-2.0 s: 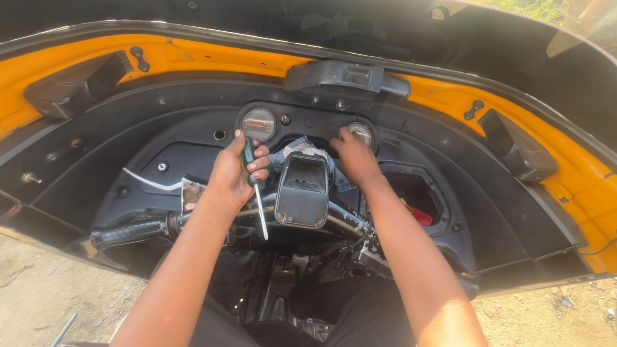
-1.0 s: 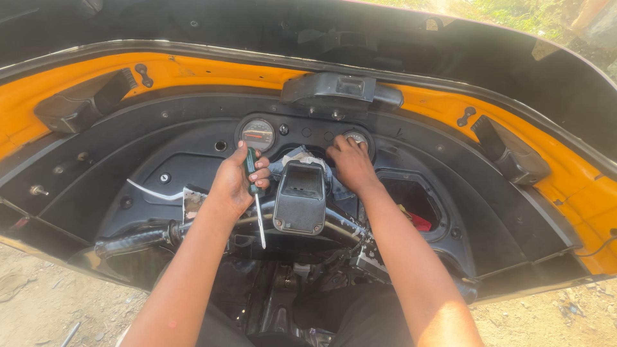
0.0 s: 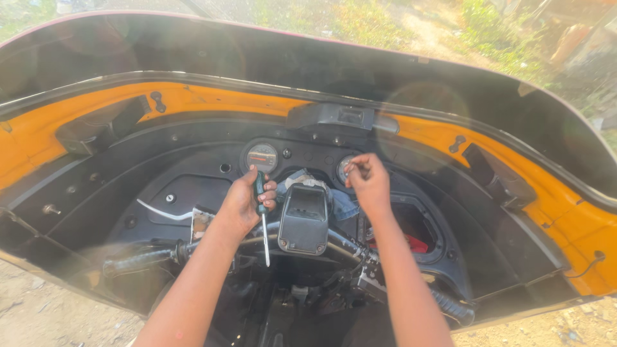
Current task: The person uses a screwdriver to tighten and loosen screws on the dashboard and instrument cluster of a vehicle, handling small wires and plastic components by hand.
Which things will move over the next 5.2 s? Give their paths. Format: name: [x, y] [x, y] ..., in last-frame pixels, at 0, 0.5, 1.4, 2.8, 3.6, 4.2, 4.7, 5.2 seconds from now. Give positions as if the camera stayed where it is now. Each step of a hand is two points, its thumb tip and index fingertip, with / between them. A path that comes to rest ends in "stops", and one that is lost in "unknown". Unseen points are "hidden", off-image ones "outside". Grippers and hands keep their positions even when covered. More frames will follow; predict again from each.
green-handled screwdriver: [262, 212] [264, 214] [279, 238] [298, 144] [295, 145] [293, 148] [293, 148] [285, 155]
left hand: [254, 165]/[264, 177] [256, 167]/[266, 180] [275, 227]/[291, 229] [202, 193]/[204, 194] [201, 194]/[205, 195] [203, 193]/[206, 193] [202, 192]/[208, 194] [204, 178]/[211, 177]
right hand: [350, 166]/[352, 161] [299, 209]/[301, 207] [263, 250]/[269, 232] [285, 143]/[290, 152] [282, 147]/[287, 154] [281, 150]/[286, 157] [280, 149]/[284, 158] [272, 160]/[276, 160]

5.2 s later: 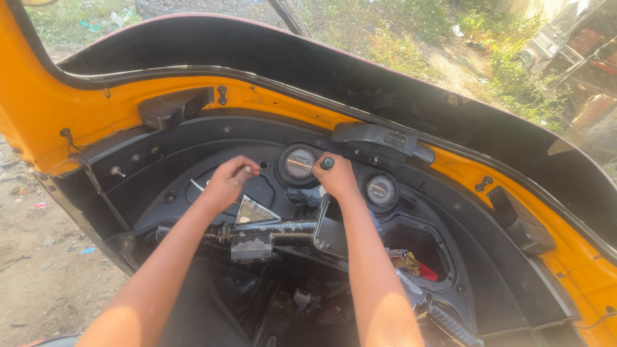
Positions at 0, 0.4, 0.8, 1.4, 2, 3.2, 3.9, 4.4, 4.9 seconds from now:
left hand: [253, 171]/[258, 171] [328, 174]/[333, 161] [314, 174]/[321, 165] [328, 171]/[322, 163] [326, 172]/[325, 163] [332, 157]/[319, 164] [330, 166]/[318, 164] [330, 174]/[319, 161] [328, 172]/[316, 163]
right hand: [315, 167]/[317, 167] [316, 172]/[315, 167] [315, 178]/[316, 173] [317, 176]/[316, 169] [319, 174]/[317, 164] [319, 170]/[323, 162] [319, 177]/[322, 169] stops

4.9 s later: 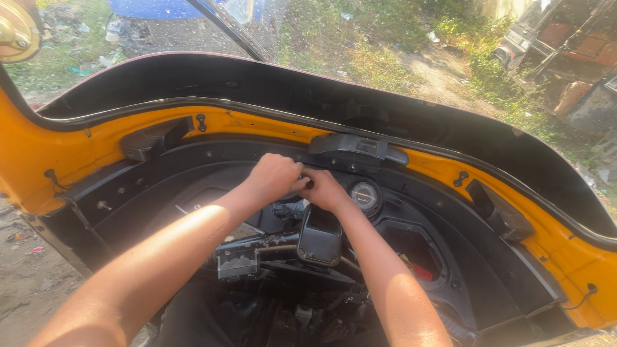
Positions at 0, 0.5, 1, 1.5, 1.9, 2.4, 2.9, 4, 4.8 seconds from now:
left hand: [304, 184]/[292, 176] [312, 182]/[295, 176] [311, 179]/[299, 173] [308, 179]/[300, 174] [306, 167]/[287, 177] [299, 181]/[287, 179] [307, 176]/[297, 166] [315, 177]/[306, 172] [306, 176]/[283, 182]

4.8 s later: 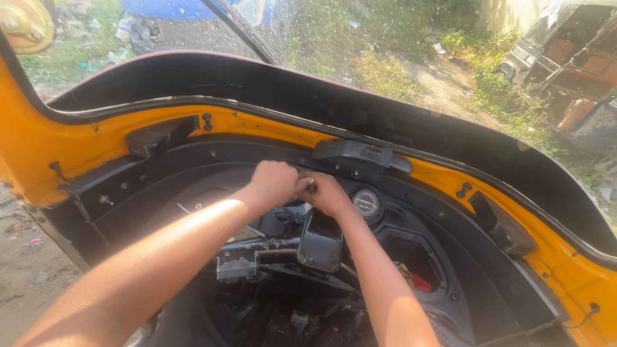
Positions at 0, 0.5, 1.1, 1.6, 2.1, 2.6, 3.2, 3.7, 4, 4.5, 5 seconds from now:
left hand: [310, 182]/[286, 186] [296, 189]/[297, 178] [301, 194]/[300, 182] [305, 182]/[290, 180] [310, 177]/[304, 172] [306, 189]/[301, 177] [309, 178]/[293, 183] [303, 176]/[290, 180] [315, 178]/[300, 179] [314, 175]/[299, 185] [299, 182]/[297, 176]

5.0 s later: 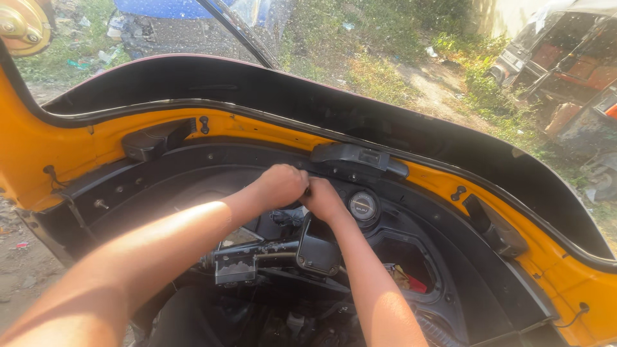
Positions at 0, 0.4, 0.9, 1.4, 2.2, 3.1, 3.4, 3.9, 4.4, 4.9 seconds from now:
left hand: [297, 186]/[295, 181] [307, 180]/[296, 182] [308, 180]/[284, 189] [294, 194]/[293, 185] [296, 191]/[287, 186] [304, 183]/[289, 185] [307, 180]/[292, 184] [314, 183]/[295, 187] [313, 180]/[295, 186] [313, 187]/[298, 179]

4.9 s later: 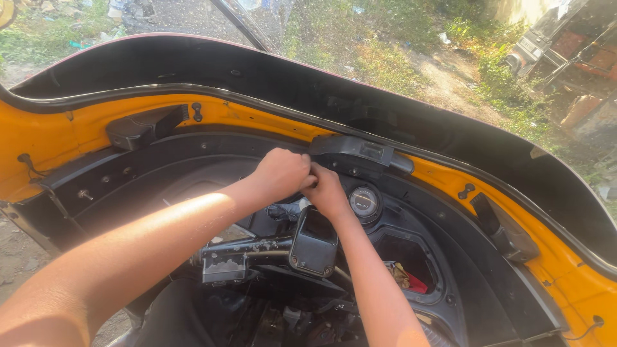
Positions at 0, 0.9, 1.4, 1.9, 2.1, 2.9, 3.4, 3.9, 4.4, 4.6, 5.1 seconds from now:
green-handled screwdriver: [312, 181] [309, 181] [308, 175] [310, 175] [310, 175] [309, 176] [309, 175] [311, 169] [307, 168] [310, 166] [312, 170]
left hand: [313, 180]/[297, 170] [309, 176]/[301, 169] [319, 165]/[295, 170] [298, 178]/[300, 164] [309, 171]/[298, 163] [309, 169]/[286, 170] [309, 169]/[295, 162] [304, 175]/[312, 161] [309, 153]/[295, 160] [291, 173]/[292, 163] [293, 185]/[296, 181]

